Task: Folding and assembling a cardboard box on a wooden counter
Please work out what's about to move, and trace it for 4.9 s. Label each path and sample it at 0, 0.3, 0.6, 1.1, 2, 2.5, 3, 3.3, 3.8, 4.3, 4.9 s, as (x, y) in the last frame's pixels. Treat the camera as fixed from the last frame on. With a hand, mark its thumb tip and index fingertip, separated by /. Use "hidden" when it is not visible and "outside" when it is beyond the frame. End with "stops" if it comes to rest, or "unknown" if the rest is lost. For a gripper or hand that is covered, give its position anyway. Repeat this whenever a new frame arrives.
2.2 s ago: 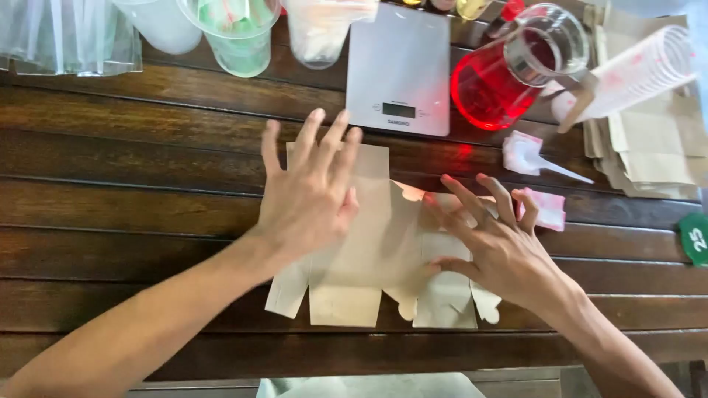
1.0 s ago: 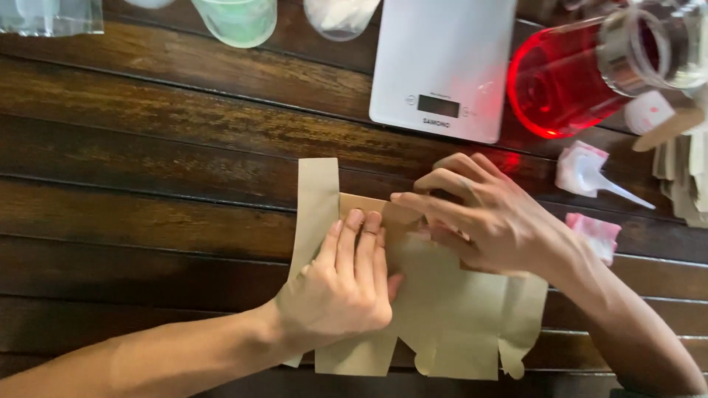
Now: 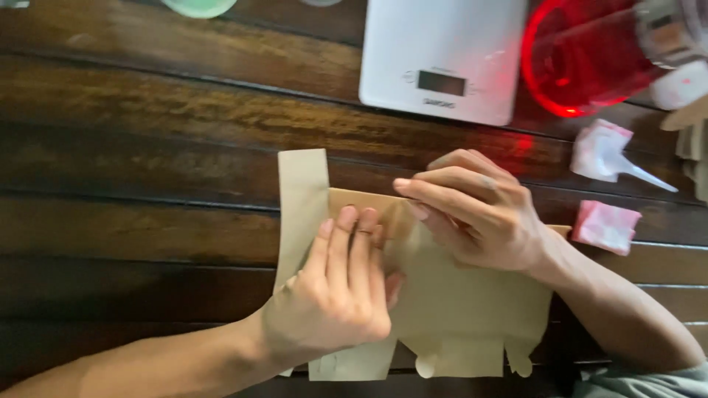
flat brown cardboard box blank: (415, 282) (413, 282) (408, 275) (407, 286) (415, 283) (421, 291) (432, 295) (435, 299) (437, 299) (436, 297) (440, 294)
left hand: (402, 274)/(374, 228) (409, 268)/(372, 225) (402, 267)/(371, 226) (386, 280)/(371, 228) (390, 267)/(374, 230) (373, 215)/(393, 210) (397, 208)/(378, 203) (378, 210)/(357, 214) (377, 219)/(380, 198) (372, 231)/(374, 197) (374, 214)/(388, 198)
right hand: (415, 203)/(401, 183) (420, 271)/(391, 198) (425, 324)/(366, 192) (385, 319)/(337, 192) (394, 299)/(407, 202) (388, 267)/(411, 200) (391, 266)/(417, 204) (392, 273)/(422, 208) (397, 266)/(413, 204) (394, 267)/(424, 204) (394, 262)/(409, 202)

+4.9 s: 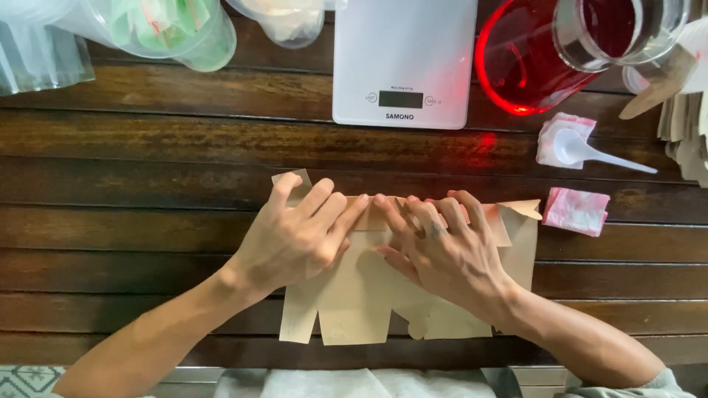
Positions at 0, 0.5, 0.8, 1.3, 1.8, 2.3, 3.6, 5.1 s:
flat brown cardboard box blank: (406, 269) (402, 269) (402, 269) (404, 274) (406, 276) (407, 276) (405, 267) (427, 272)
left hand: (349, 208)/(361, 195) (342, 207)/(353, 195) (340, 208)/(351, 200) (346, 208)/(357, 201) (340, 204)/(335, 213) (338, 207)/(340, 207) (334, 201)/(321, 225) (341, 214)/(327, 182)
right hand: (374, 245)/(380, 197) (374, 247)/(392, 196) (374, 246)/(386, 196) (373, 246)/(377, 198) (369, 249)/(396, 200) (370, 249)/(391, 197) (374, 249)/(396, 199) (389, 243)/(411, 194)

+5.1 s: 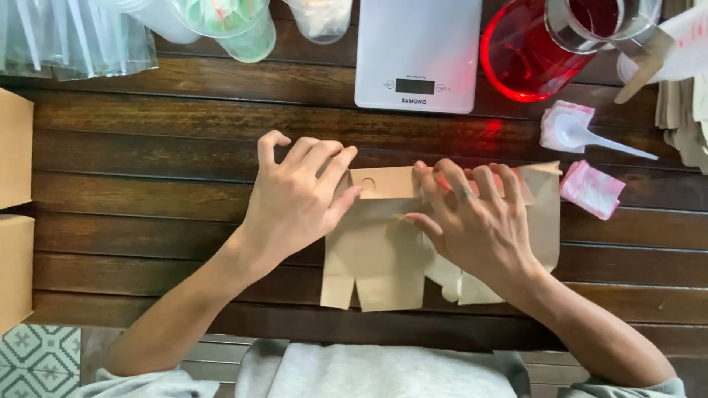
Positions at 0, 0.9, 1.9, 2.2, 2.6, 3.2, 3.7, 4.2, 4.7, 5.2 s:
flat brown cardboard box blank: (438, 235) (433, 230) (430, 220) (432, 223) (432, 224) (435, 227) stops
left hand: (360, 183)/(349, 151) (342, 198)/(351, 187) (335, 175)/(329, 171) (340, 190)/(342, 167) (341, 177)/(317, 176) (340, 191)/(352, 163) (343, 179)/(317, 174) (337, 180)/(322, 182) (339, 189)/(343, 170) (341, 183)/(321, 178)
right hand: (403, 212)/(424, 164) (356, 226)/(378, 185) (346, 229)/(344, 180) stops

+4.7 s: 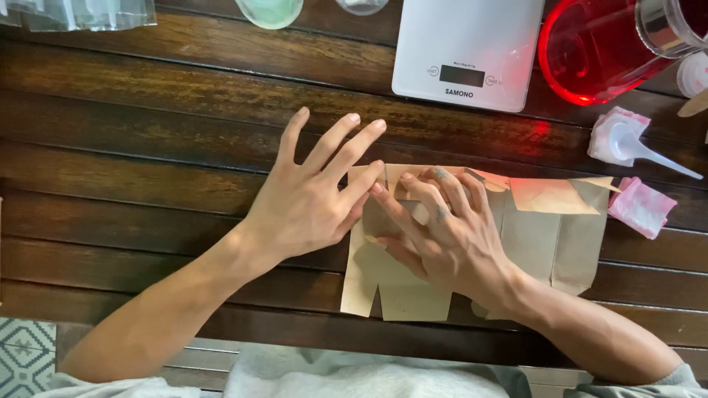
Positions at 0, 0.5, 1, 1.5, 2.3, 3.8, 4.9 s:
flat brown cardboard box blank: (475, 245) (478, 245) (479, 241) (477, 237) (478, 236) (475, 235) (460, 208)
left hand: (368, 189)/(375, 167) (374, 183)/(350, 175) (372, 184)/(348, 170) (370, 187)/(361, 161) (370, 184)/(361, 160) (369, 186)/(363, 159) (370, 176)/(372, 152)
right hand: (374, 234)/(376, 187) (377, 234)/(379, 184) (377, 232)/(378, 183) (374, 229)/(377, 183) (389, 235)/(383, 191) (384, 231)/(382, 190) (376, 276)/(379, 210)

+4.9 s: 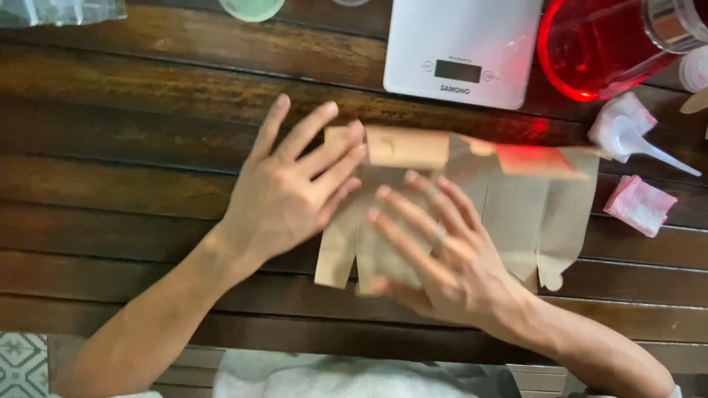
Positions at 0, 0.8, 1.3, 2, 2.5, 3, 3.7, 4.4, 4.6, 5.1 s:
flat brown cardboard box blank: (456, 212) (469, 214) (466, 209) (461, 203) (460, 202) (459, 198) (459, 198) (463, 194) (460, 195) (459, 180)
left hand: (362, 178)/(364, 153) (368, 203)/(366, 167) (351, 234)/(368, 166) (348, 227)/(364, 174) (349, 227)/(367, 173) (346, 225)/(363, 175) (346, 226)/(363, 174) (349, 225)/(365, 171) (346, 226)/(364, 172) (341, 216)/(352, 161)
right hand: (370, 282)/(372, 215) (354, 273)/(367, 254) (368, 237)/(370, 224) (336, 293)/(346, 241) (345, 296)/(358, 247) (341, 300)/(349, 239) (333, 291)/(335, 237) (349, 287)/(359, 241) (333, 280)/(334, 235) (336, 277)/(340, 225)

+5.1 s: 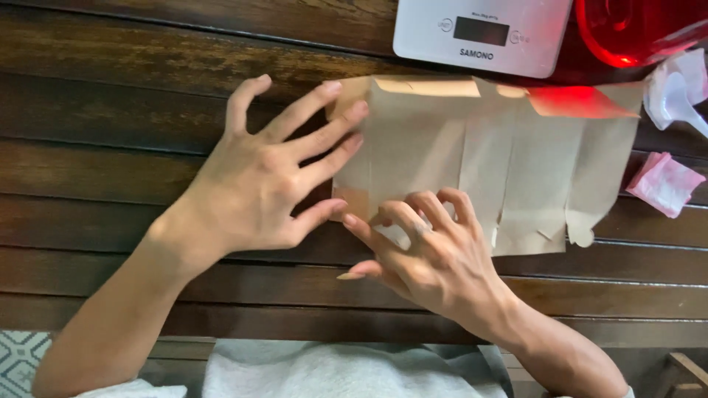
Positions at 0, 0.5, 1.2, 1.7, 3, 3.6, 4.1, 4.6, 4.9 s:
flat brown cardboard box blank: (481, 164) (481, 165) (482, 159) (485, 157) (475, 152) (471, 158) (469, 153) stops
left hand: (346, 204)/(358, 141) (343, 199)/(358, 141) (349, 195)/(363, 135) (384, 207)/(368, 123) (381, 199)/(357, 136) (377, 200)/(359, 128) (373, 192)/(394, 185) (367, 191)/(394, 184) (378, 195)/(394, 187)
right hand: (342, 269)/(346, 215) (340, 275)/(348, 214) (411, 238)/(407, 210) (437, 199)/(420, 199) (409, 243)/(422, 210) (369, 245)/(385, 204) (385, 247)/(401, 213) (372, 244)/(381, 209) (413, 241)/(419, 209)

